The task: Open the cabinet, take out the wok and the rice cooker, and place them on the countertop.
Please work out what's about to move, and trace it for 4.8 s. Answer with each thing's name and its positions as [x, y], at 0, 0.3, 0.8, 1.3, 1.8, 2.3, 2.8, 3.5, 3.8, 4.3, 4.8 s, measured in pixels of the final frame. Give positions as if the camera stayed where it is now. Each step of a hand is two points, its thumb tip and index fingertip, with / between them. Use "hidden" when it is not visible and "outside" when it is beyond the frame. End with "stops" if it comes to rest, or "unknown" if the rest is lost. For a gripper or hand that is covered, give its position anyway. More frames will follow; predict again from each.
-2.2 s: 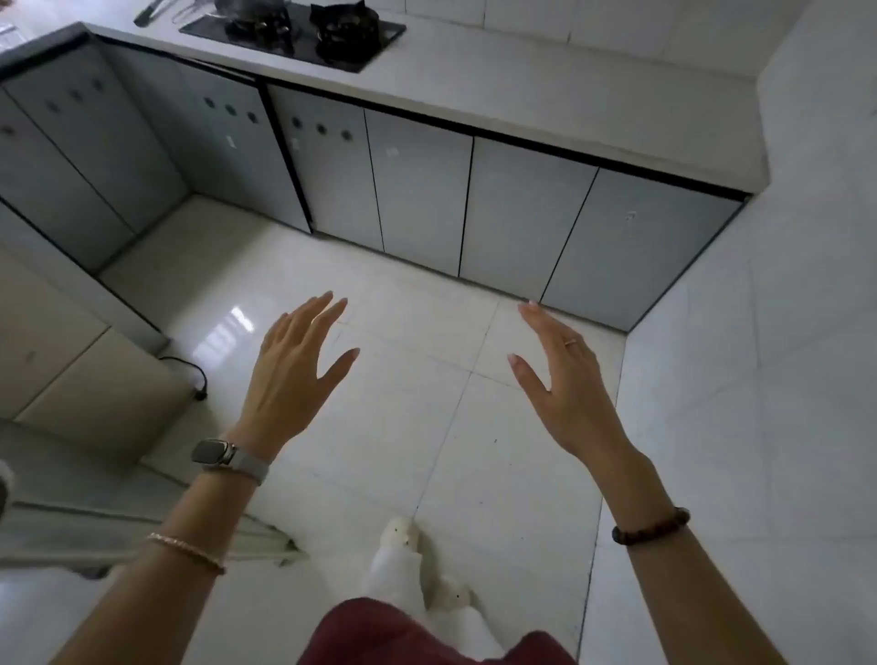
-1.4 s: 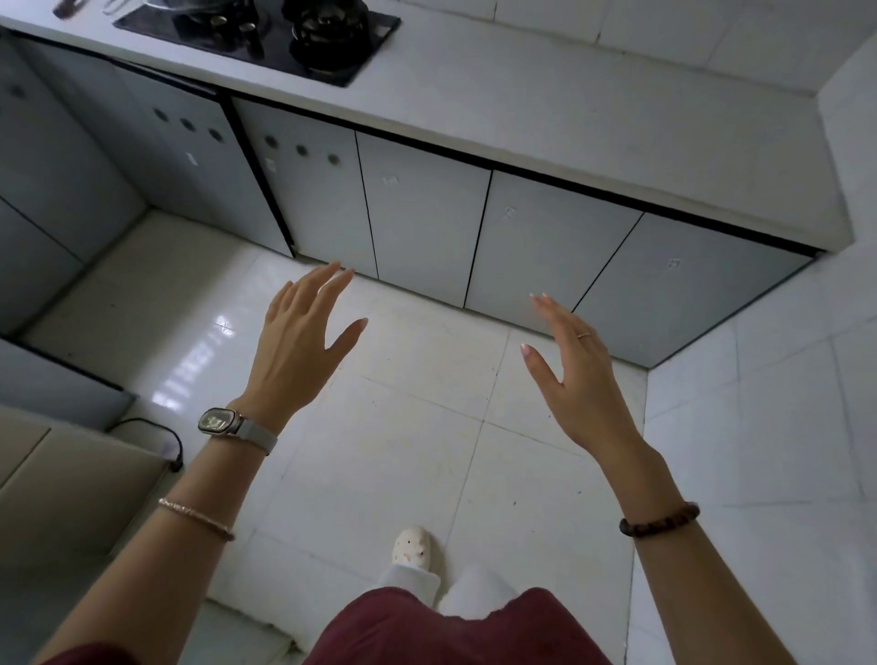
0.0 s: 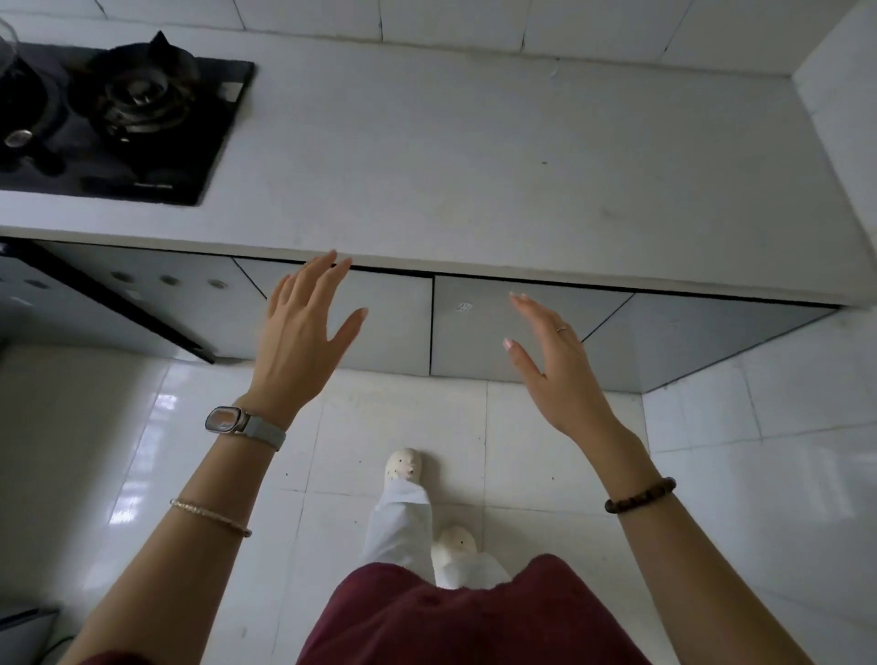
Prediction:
grey cabinet door with black frame: [504, 333] [504, 333] [504, 333] [501, 335] [513, 338] [527, 364] [559, 387] [599, 406] [594, 406] [604, 414] [604, 414]
left hand: [361, 308]/[342, 260] [366, 251]/[358, 211] [389, 261]/[387, 227] [387, 274]/[385, 244] [387, 285]/[388, 255] [426, 328]/[425, 295] [541, 433]/[527, 394] [625, 460]/[609, 422] [625, 443]/[608, 405] [484, 347]/[483, 336] [395, 288]/[406, 289]
right hand: [511, 339]/[515, 295] [488, 285]/[498, 253] [497, 289]/[480, 287] [493, 281]/[471, 279] [490, 297]/[472, 291] [512, 355]/[490, 349] [614, 428]/[580, 435] [716, 442]/[681, 459] [700, 437]/[675, 446] [621, 341]/[633, 303] [510, 279]/[515, 247]

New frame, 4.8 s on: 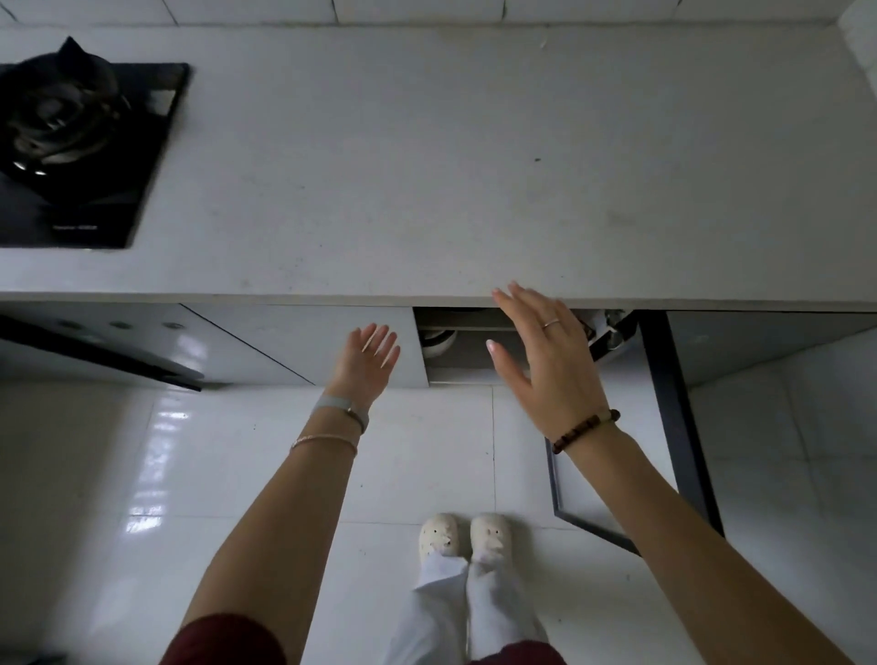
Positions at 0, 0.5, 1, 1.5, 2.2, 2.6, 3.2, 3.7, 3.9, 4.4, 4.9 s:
grey cabinet door with black frame: [329, 343] [334, 345] [327, 339] [327, 346] [289, 385] [256, 407] [248, 409] [227, 415] [210, 416] stops
left hand: [363, 332]/[380, 328] [373, 316]/[387, 301] [377, 316]/[387, 300] [379, 318]/[382, 308] [263, 461]/[285, 456] [117, 518]/[152, 520] [32, 514]/[81, 521] [63, 472]/[51, 440] [153, 453]/[132, 409] [339, 431]/[322, 389] [408, 387]/[401, 360]
right hand: [495, 337]/[499, 292] [502, 307]/[503, 268] [510, 325]/[509, 283] [536, 338]/[538, 294] [345, 417]/[334, 364] [153, 469]/[143, 413] [46, 484]/[48, 424] [208, 446]/[219, 386] [317, 441]/[328, 381] [481, 444]/[495, 392] [490, 398]/[504, 368]

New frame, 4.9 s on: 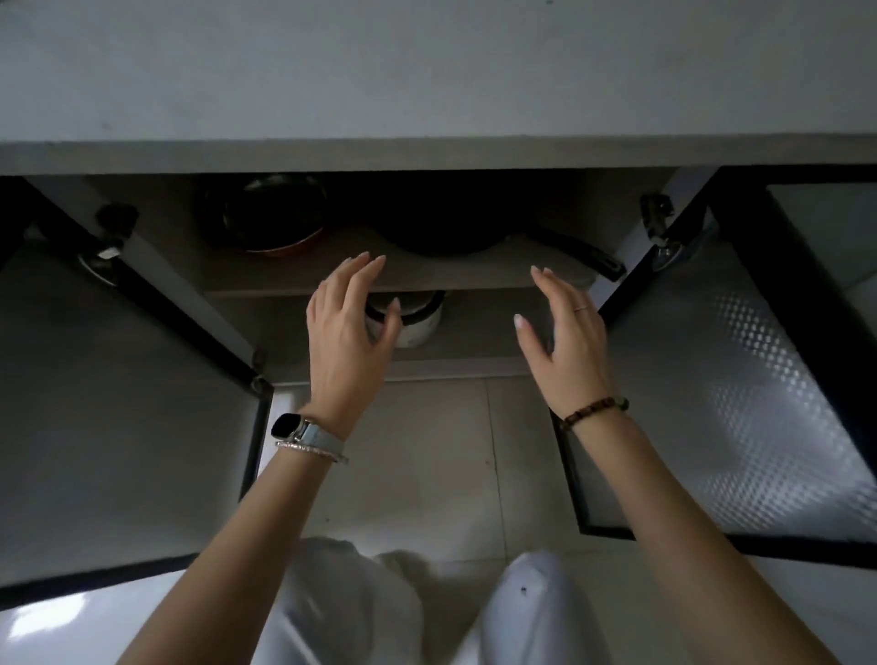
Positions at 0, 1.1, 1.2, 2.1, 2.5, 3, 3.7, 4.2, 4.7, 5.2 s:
black wok with long handle: [445, 213] [442, 201] [443, 202] [451, 210] [453, 215] [432, 271] [258, 453] outside outside outside
left hand: [392, 302]/[378, 260] [449, 323]/[447, 306] [458, 318]/[456, 302] [501, 269]/[516, 284] [504, 291]/[504, 303] [515, 352]/[515, 365] [545, 552]/[561, 580] [411, 532]/[458, 579] outside/[282, 9] outside
right hand: [520, 314]/[537, 268] [551, 270]/[574, 238] [546, 272]/[568, 239] [492, 302]/[497, 301] [486, 331]/[493, 315] [500, 401]/[504, 388] outside/[564, 663] unknown

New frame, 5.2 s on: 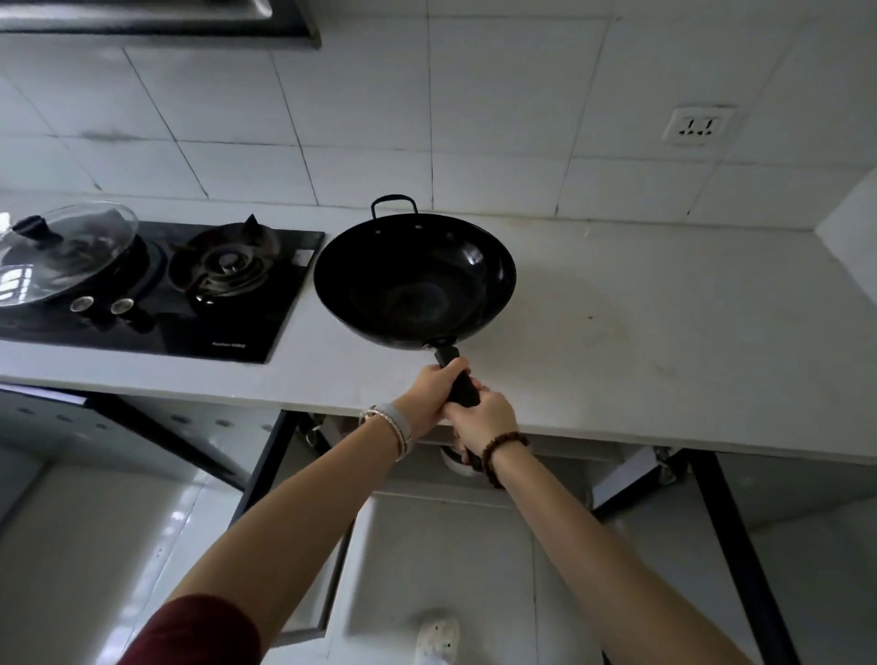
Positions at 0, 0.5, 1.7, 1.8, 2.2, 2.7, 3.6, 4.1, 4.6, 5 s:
black wok with long handle: [415, 280] [452, 261] [444, 259] [446, 258] [452, 258] [443, 263] stops
left hand: [468, 366]/[469, 375] [487, 329]/[486, 337] [424, 336]/[423, 345] [408, 337]/[408, 343] [356, 325]/[353, 320] [341, 323]/[340, 308] [456, 492]/[438, 459] [467, 543]/[453, 516] [441, 498]/[435, 487] [432, 481]/[431, 471]
right hand: [444, 403]/[452, 400] [464, 359]/[468, 358] [401, 367]/[397, 365] [389, 366]/[381, 363] [345, 351]/[343, 341] [345, 343]/[350, 332] [529, 502]/[547, 446] [554, 548]/[573, 502] [514, 513]/[530, 487] [505, 492]/[514, 475]

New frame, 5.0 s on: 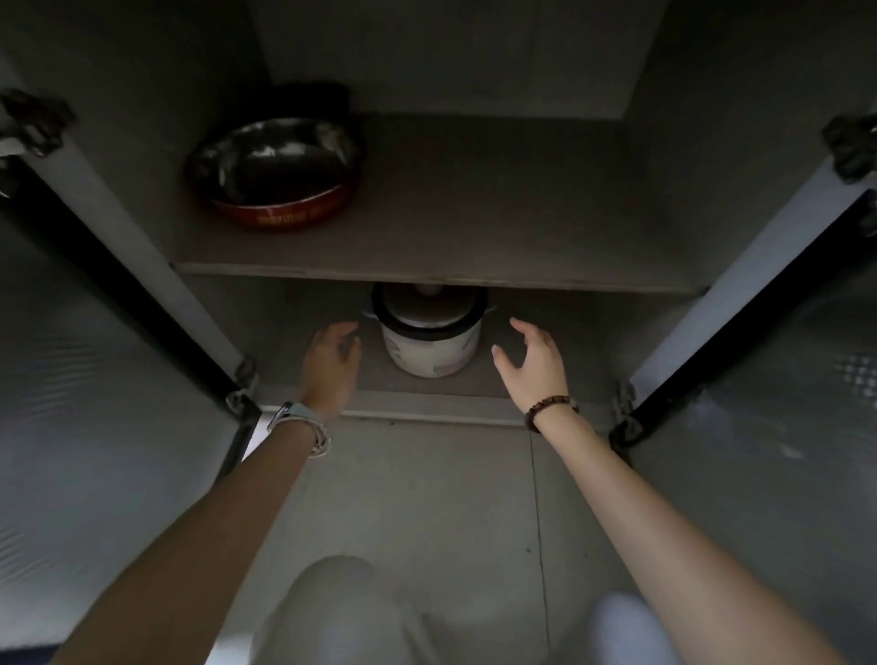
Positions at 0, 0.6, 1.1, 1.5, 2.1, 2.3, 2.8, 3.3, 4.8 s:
white and purple rice cooker: [430, 326] [430, 326] [423, 323] [424, 328] [430, 381] [433, 405] [428, 408] [421, 347] hidden
left hand: [355, 345]/[354, 331] [352, 315]/[354, 313] [360, 304]/[373, 301] [357, 312]/[367, 309] [343, 361]/[349, 358] [334, 380]/[343, 378] [307, 392]/[311, 388] [109, 354]/[90, 350] unknown
right hand: [494, 348]/[512, 320] [505, 309]/[496, 313] [509, 297]/[509, 299] [513, 306]/[500, 309] [535, 351]/[511, 357] [547, 366]/[520, 377] [579, 371]/[539, 389] [843, 268]/[756, 311] unknown

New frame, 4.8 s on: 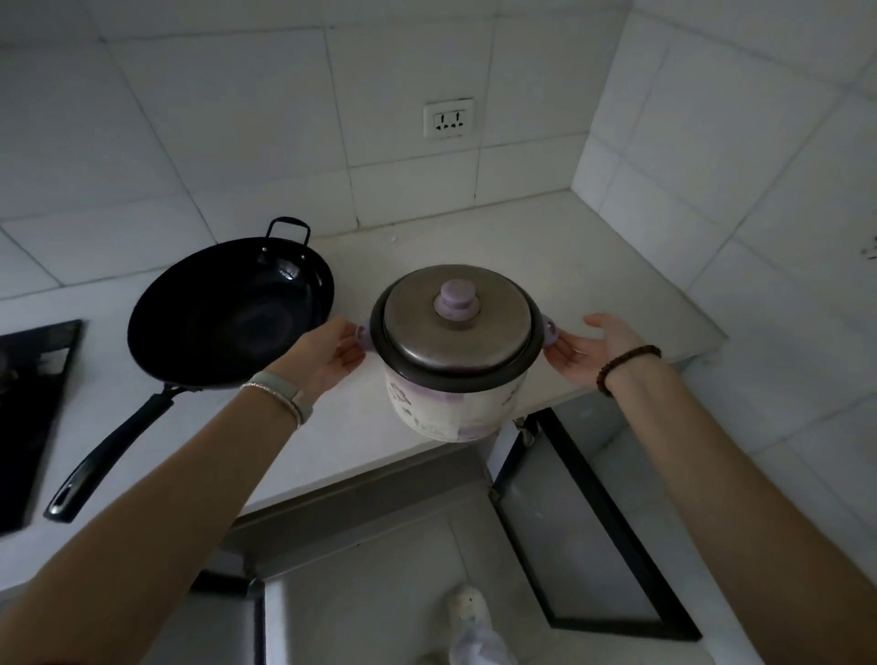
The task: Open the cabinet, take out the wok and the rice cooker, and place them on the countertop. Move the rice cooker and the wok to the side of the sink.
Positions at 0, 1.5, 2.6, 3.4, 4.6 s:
grey cabinet door with black frame: [582, 528] [582, 528] [588, 533] [574, 519] [456, 479]
white and purple rice cooker: [456, 350] [489, 296] stops
left hand: [353, 338]/[337, 337] [393, 286]/[402, 292] [509, 559]/[494, 517] [500, 612]/[485, 575] [279, 566]/[268, 538]
right hand: [577, 321]/[549, 330] [604, 289]/[575, 307] [640, 560]/[642, 522] [634, 580]/[632, 575] [407, 469]/[405, 480]

